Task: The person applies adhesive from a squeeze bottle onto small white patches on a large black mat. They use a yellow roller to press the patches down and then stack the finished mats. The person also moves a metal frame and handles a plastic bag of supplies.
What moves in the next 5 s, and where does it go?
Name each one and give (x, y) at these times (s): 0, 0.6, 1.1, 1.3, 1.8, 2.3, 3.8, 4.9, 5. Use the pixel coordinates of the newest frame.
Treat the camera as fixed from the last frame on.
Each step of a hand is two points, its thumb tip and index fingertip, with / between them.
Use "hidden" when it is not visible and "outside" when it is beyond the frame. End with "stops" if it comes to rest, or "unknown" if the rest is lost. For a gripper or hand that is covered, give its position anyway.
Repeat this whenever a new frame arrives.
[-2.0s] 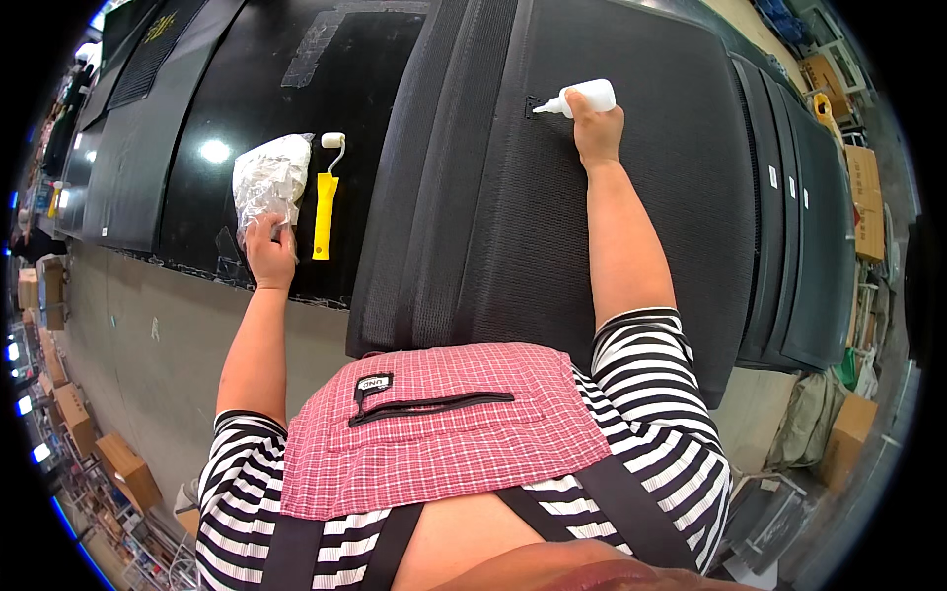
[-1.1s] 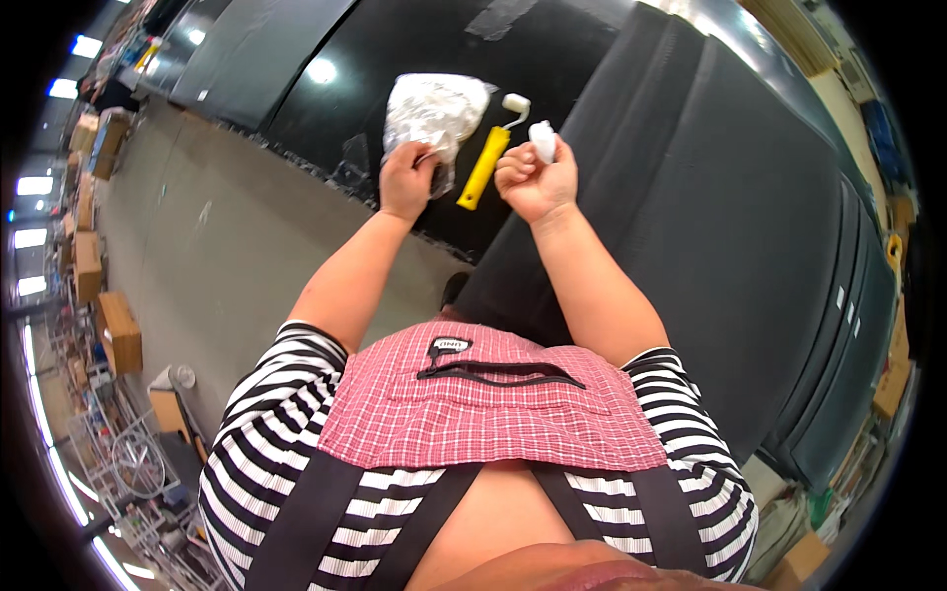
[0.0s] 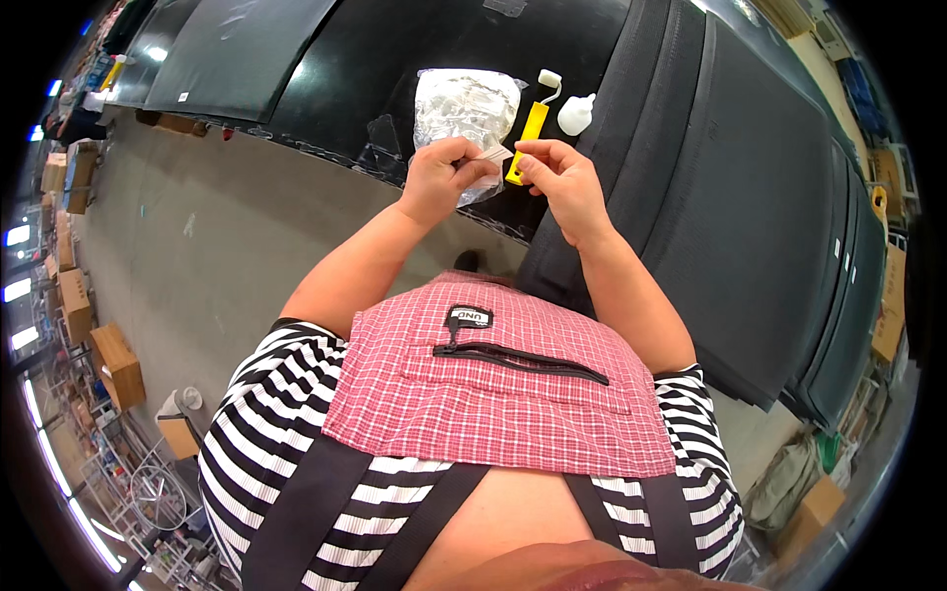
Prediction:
small bunch of white labels: (491, 157) (488, 182) (496, 186) (499, 192) (502, 193) (498, 190) (505, 190) (515, 195) (516, 196)
large black mat: (747, 214) (752, 220) (779, 198) (839, 281) (891, 294) (759, 202) hidden (717, 207) (717, 207)
large black mat: (654, 148) (654, 148) (654, 148) (654, 148) (654, 148) (654, 148) (872, 271) (631, 146) (631, 146)
left hand: (491, 166)/(483, 166) (486, 189)/(472, 189) (499, 194)/(484, 192) (501, 201)/(487, 197) (502, 202)/(486, 199) (499, 199)/(488, 195) (504, 200)/(492, 197) (515, 207)/(501, 201) (515, 207)/(501, 201)
right hand: (521, 161)/(517, 149) (641, 255)/(677, 255) (758, 273)/(755, 251) (900, 323)/(906, 312) unknown

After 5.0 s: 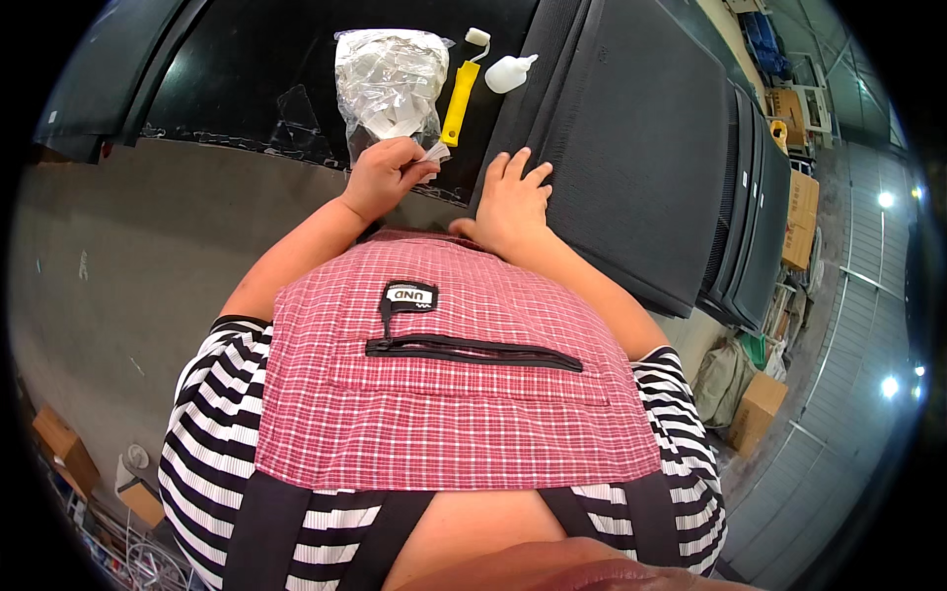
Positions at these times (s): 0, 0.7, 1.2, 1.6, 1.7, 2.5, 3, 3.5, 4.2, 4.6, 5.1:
small bunch of white labels: (435, 157) (428, 156) (424, 150) (421, 149) (422, 149) (407, 146) (407, 150) (463, 138) (431, 151) (428, 154) (483, 168)
large black mat: (644, 155) (644, 155) (670, 77) hidden hidden hidden (648, 183) (648, 162) (710, 152) (675, 153) (670, 162)
large black mat: (558, 96) (558, 96) hidden hidden hidden hidden (553, 130) (539, 110) (574, 98) stops
large black mat: (525, 103) (525, 103) (651, 163) (771, 167) (781, 177) (750, 236) (526, 117) (513, 85) stops
left hand: (435, 169)/(419, 164) (429, 166)/(413, 162) (423, 161)/(409, 159) (420, 158)/(405, 158) (420, 158)/(406, 157) (407, 158)/(398, 159) (406, 156)/(393, 156) (464, 149)/(446, 145) (438, 157)/(421, 152) (430, 165)/(413, 163) (479, 173)/(463, 169)
right hand: (464, 227)/(505, 161) (499, 248)/(492, 206) (696, 214)/(703, 203) (863, 244)/(860, 240) (874, 257)/(868, 256) (856, 203)/(860, 194) (554, 247)/(555, 227) (530, 215)/(521, 193) (766, 176)/(761, 176) (598, 179)/(590, 185) (585, 176)/(577, 177)

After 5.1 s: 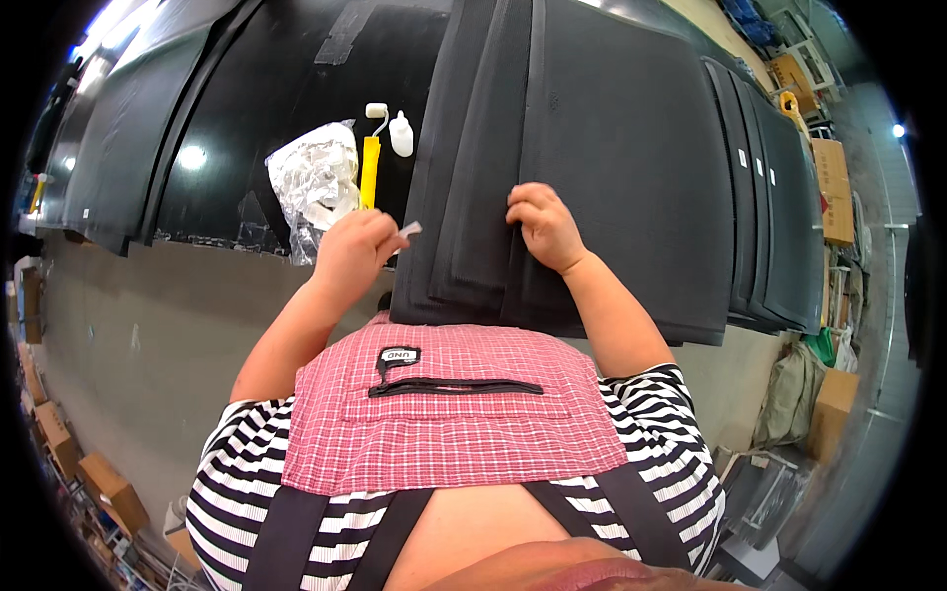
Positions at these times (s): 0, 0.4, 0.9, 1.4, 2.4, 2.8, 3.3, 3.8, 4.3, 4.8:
yellow-handled roller: (370, 161) (370, 161) (370, 161) (370, 161) (370, 161) (370, 161) (370, 161) (373, 157) (562, 140) (565, 143)
small bunch of white labels: (407, 232) (507, 196) (516, 217) (529, 235) (528, 233) hidden hidden hidden (543, 237) (536, 240)
small white label: hidden hidden (556, 151) (551, 105) (549, 106) (551, 106) (557, 101) stops
left hand: (404, 238)/(387, 238) (515, 199)/(502, 205) (523, 209)/(516, 209) (535, 232)/(521, 227) (533, 232)/(519, 228) unknown
right hand: (527, 213)/(517, 216) (530, 184)/(517, 176) (563, 142)/(557, 140) (556, 95)/(559, 97) (553, 97)/(558, 100) (555, 96)/(560, 92) (548, 110)/(552, 108) (370, 192)/(366, 176) (540, 174)/(565, 135) (560, 161)/(572, 139)

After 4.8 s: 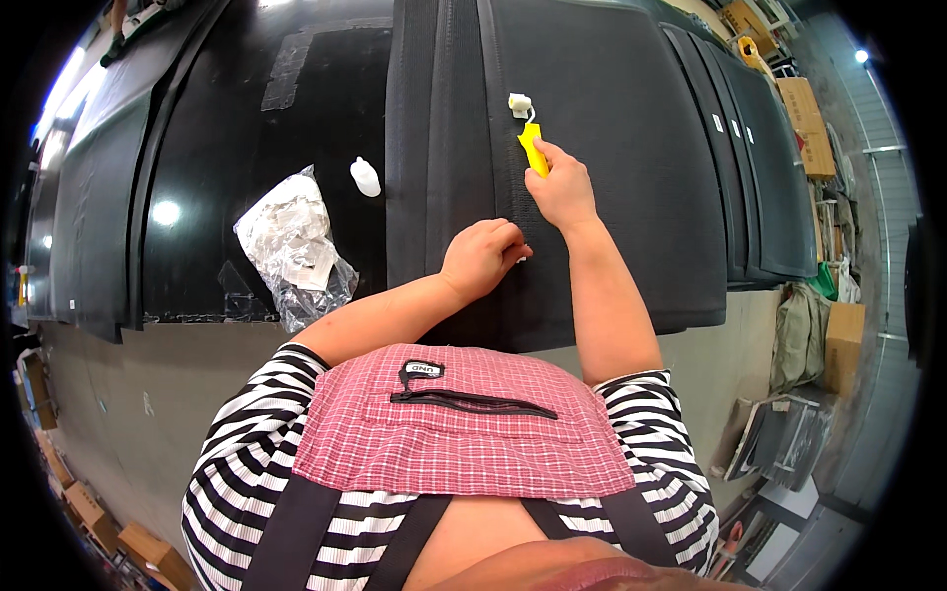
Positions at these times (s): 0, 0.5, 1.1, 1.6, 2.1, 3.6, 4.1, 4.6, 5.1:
white squeeze glue bottle: (365, 177) (365, 177) (365, 177) (365, 177) (365, 177) (365, 177) (365, 177) (365, 177) (409, 138)
yellow-handled roller: (534, 149) (534, 128) (542, 139) (548, 146) (547, 157) (582, 192) stops
small bunch of white labels: (522, 257) (523, 257) (523, 257) (524, 255) (523, 255) (500, 232) (476, 208) (425, 227) (429, 255)
left hand: (527, 252)/(515, 246) (527, 250)/(514, 246) (528, 250)/(514, 247) (528, 249)/(514, 247) (528, 249)/(514, 246) (505, 218)/(495, 223) (474, 184)/(471, 203) (430, 228)/(427, 223) (423, 259)/(420, 254)
right hand: (533, 169)/(540, 141) (538, 144)/(540, 118) (543, 156)/(545, 131) (552, 168)/(554, 139) (550, 177)/(551, 149) (568, 214)/(585, 189) (522, 212)/(530, 202) (428, 190)/(428, 182) (412, 142)/(410, 128)

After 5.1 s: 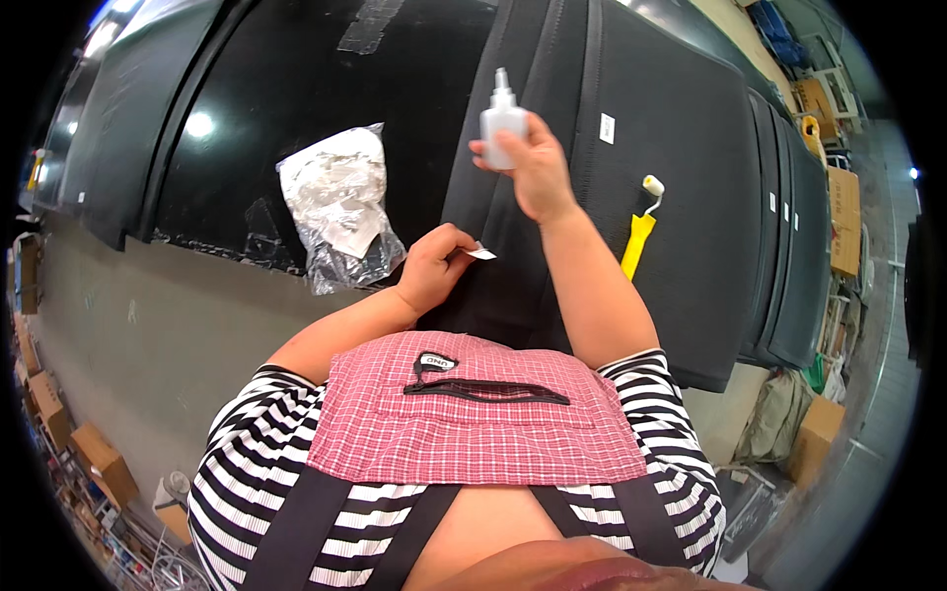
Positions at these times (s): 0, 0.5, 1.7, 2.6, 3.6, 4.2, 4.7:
white squeeze glue bottle: (503, 130) (601, 110) (602, 96) (596, 103) (607, 107) (607, 110) (604, 115)
right hand: (501, 134)/(501, 118) (597, 105)/(604, 105) (590, 85)/(590, 92) (584, 93)/(584, 100) (598, 94)/(598, 101) (597, 97)/(597, 104) (595, 104)/(592, 110)

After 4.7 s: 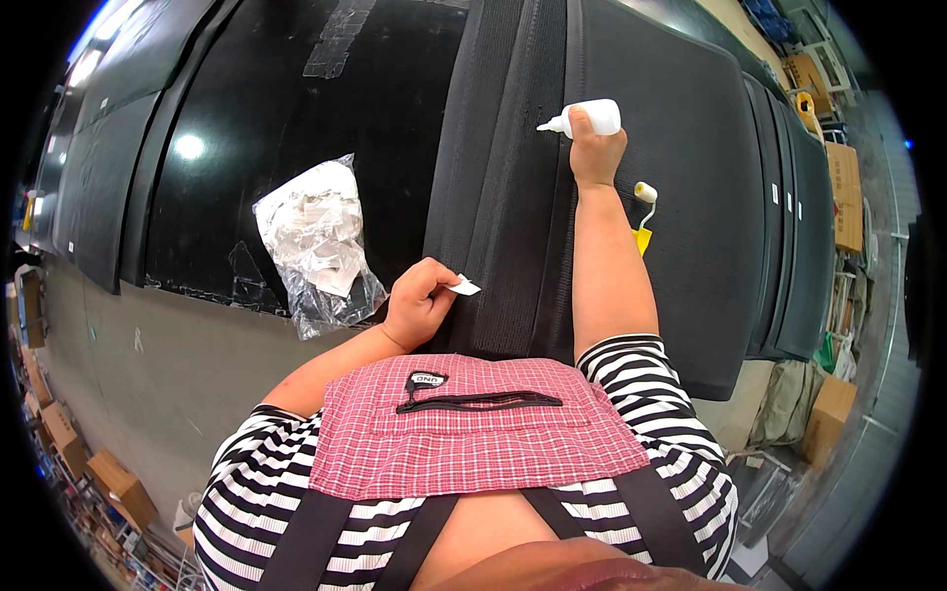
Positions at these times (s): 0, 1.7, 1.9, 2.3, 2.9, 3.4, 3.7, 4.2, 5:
white squeeze glue bottle: (587, 120) (582, 109) (580, 112) (586, 118) (381, 134) stops
small bunch of white labels: (465, 285) (464, 285) (465, 286) (465, 286) (464, 285) (466, 275) (461, 257) (497, 267) (510, 274)
small white label: hidden hidden hidden hidden hidden hidden hidden (532, 180) (533, 115)
left hand: (453, 287)/(454, 282) (452, 287)/(453, 283) (453, 287)/(453, 283) (453, 287)/(454, 283) (454, 287)/(456, 281) (456, 277)/(454, 269) (465, 259)/(460, 260) (501, 259)/(494, 259) (508, 277)/(498, 273)
right hand: (577, 107)/(574, 113) (571, 99)/(570, 106) (570, 102)/(569, 109) (575, 106)/(574, 112) (393, 116)/(378, 147) (451, 125)/(429, 154) (484, 262)/(482, 241) (546, 172)/(544, 166) (540, 103)/(548, 108)

